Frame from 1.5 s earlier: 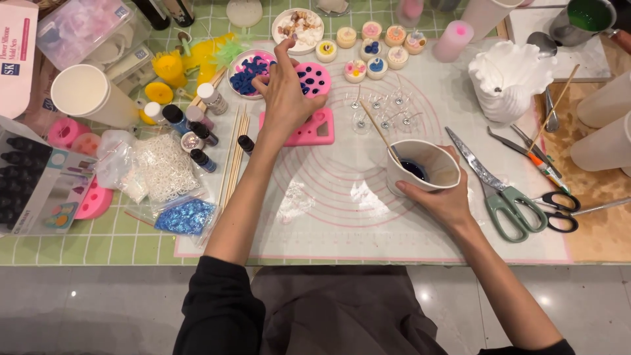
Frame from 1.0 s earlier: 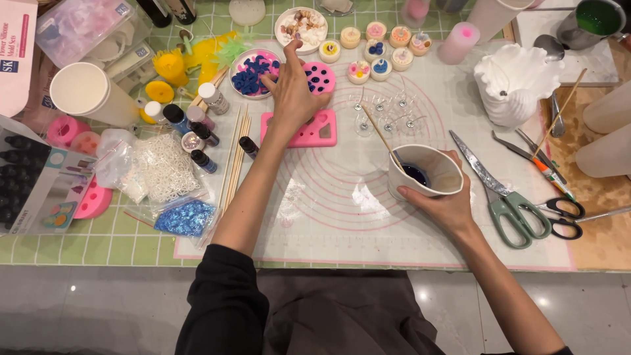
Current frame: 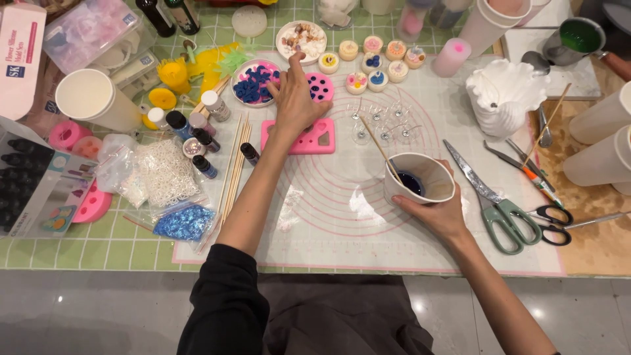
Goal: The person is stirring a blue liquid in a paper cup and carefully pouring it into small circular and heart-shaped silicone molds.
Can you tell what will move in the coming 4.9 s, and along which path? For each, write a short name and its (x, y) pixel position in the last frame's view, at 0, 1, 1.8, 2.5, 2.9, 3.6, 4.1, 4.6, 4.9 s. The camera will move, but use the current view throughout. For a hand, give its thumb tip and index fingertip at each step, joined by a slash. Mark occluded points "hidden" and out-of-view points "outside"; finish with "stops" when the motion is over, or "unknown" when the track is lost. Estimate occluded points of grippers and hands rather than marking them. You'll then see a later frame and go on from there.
white paper cup of blue liquid: (419, 179) (418, 178) (394, 138) (422, 45) (423, 15) (430, 1) (430, 12) (405, 55) (370, 109)
left hand: (330, 106)/(300, 52) (336, 118)/(317, 61) (115, 94)/(70, 64) outside outside outside outside outside (136, 39)/(130, 39)
right hand: (394, 200)/(412, 165) (392, 200)/(407, 165) (367, 164)/(382, 130) (390, 62)/(412, 29) (391, 33)/outside (391, 20)/outside (391, 34)/outside (368, 81)/(392, 41) (344, 135)/(359, 92)

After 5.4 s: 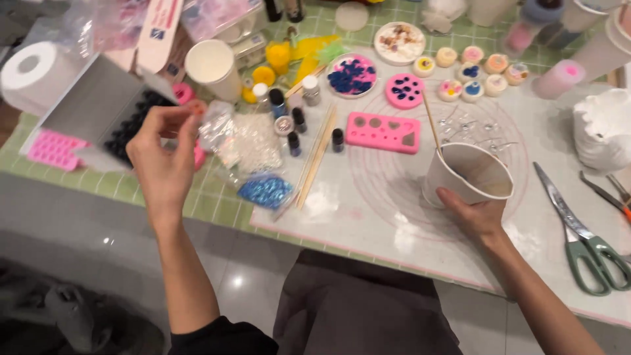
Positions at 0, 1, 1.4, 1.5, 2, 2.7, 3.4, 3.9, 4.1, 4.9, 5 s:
white paper cup of blue liquid: (468, 176) (461, 182) (449, 189) (449, 191) (486, 179) (490, 189) (477, 196) (464, 193) (458, 191) (445, 186) (445, 185)
wooden stirring stick: (433, 128) (433, 128) (433, 128) (433, 128) (433, 128) (433, 128) (441, 166) (430, 130) (415, 127) (374, 111) (374, 111)
round translucent white silicone mold: (351, 16) (351, 16) (359, 28) (359, 26) (384, 55) (396, 187) stops
left hand: (193, 119)/(190, 114) (350, 39)/(344, 22) (369, 46)/(343, 22) (370, 45)/(345, 26) (382, 81)/(370, 46) (392, 214)/(390, 165) (439, 174)/(439, 154) (429, 125)/(437, 135) (414, 128)/(422, 140) (375, 114)/(384, 129) (376, 114)/(385, 129)
right hand: (440, 190)/(462, 159) (434, 195)/(451, 167) (421, 203)/(442, 173) (421, 204)/(442, 176) (455, 190)/(479, 167) (457, 201)/(487, 173) (447, 209)/(468, 178) (446, 212)/(455, 179) (448, 212)/(451, 176) (444, 202)/(441, 171) (443, 200)/(440, 171)

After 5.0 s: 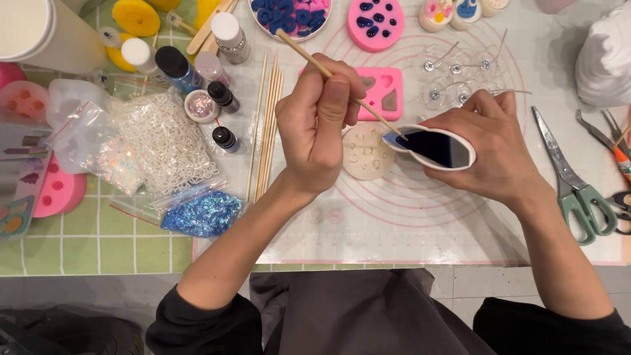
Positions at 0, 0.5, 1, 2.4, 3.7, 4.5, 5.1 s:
white paper cup of blue liquid: (432, 148) (434, 147) (440, 146) (440, 147) (447, 145) (437, 137) (435, 138)
wooden stirring stick: (341, 85) (339, 83) (334, 81) (332, 81) (331, 81) (328, 84) (326, 84)
left hand: (340, 79)/(355, 98) (340, 77)/(356, 99) (337, 76)/(352, 96) (329, 72)/(347, 92) (326, 70)/(345, 90) (321, 70)/(342, 88) (319, 69)/(341, 87)
right hand: (428, 167)/(425, 130) (423, 158)/(424, 134) (429, 155)/(426, 134) (433, 161)/(429, 138) (436, 160)/(434, 134) (425, 151)/(425, 129) (429, 151)/(424, 126)

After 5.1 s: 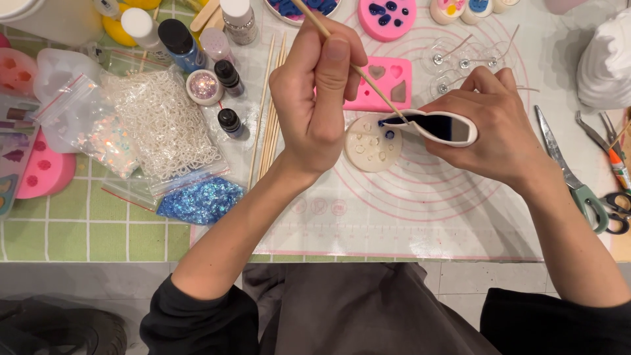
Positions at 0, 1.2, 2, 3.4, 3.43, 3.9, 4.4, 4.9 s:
white paper cup of blue liquid: (436, 128) (451, 139) (452, 149) (449, 148) (449, 148) (448, 148) (449, 148) (482, 154)
left hand: (337, 43)/(355, 66) (295, 19)/(324, 54) (294, 18)/(326, 52) (293, 18)/(323, 53) (292, 18)/(323, 53) (292, 18)/(323, 53) (294, 20)/(324, 55) (304, 23)/(333, 53)
right hand: (429, 142)/(426, 116) (439, 156)/(446, 130) (442, 165)/(445, 144) (439, 161)/(442, 143) (439, 161)/(442, 143) (438, 162)/(440, 143) (439, 163)/(441, 143) (455, 174)/(465, 141)

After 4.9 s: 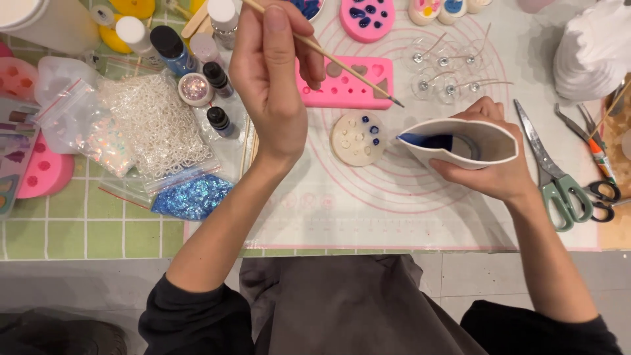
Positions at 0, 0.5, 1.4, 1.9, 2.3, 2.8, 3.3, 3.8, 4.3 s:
white paper cup of blue liquid: (457, 144) (489, 175) (490, 186) (496, 181) (496, 180) (474, 164) (443, 146) (435, 144) (432, 144)
wooden stirring stick: (323, 52) (352, 93) (338, 181) stops
round translucent white silicone mold: (358, 138) (358, 138) (358, 138) (358, 141) (358, 148) (359, 147) (363, 147) stops
left hand: (270, 18)/(300, 46) (331, 124)/(341, 107) (361, 181)/(350, 147) (363, 176)/(358, 127) (377, 181)/(355, 130) (361, 184)/(359, 123) (382, 183)/(361, 119) (383, 65)/(382, 42) (364, 74)/(369, 66)
right hand: (434, 165)/(441, 133) (456, 197)/(459, 160) (456, 206)/(460, 174) (464, 200)/(475, 165) (464, 200)/(474, 164) (449, 182)/(457, 155) (435, 169)/(433, 141) (431, 166)/(427, 139) (432, 166)/(425, 137)

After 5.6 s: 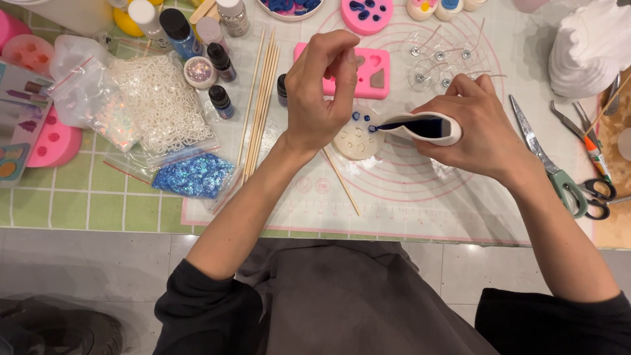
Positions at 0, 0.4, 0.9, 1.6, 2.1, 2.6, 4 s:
white paper cup of blue liquid: (424, 128) (434, 126) (446, 136) (425, 143) (421, 143) (421, 141) (437, 131)
round translucent white silicone mold: (358, 134) (358, 134) (359, 136) (366, 140) stops
left hand: (349, 53)/(353, 42) (369, 103)/(379, 64) (344, 163)/(380, 105) (370, 167)/(386, 104) (377, 167)/(385, 106) (376, 167)/(385, 105) (370, 174)/(383, 98)
right hand: (423, 150)/(416, 121) (425, 148)/(426, 118) (434, 159)/(437, 129) (421, 167)/(418, 135) (421, 165)/(414, 134) (422, 165)/(415, 133) (425, 157)/(422, 129)

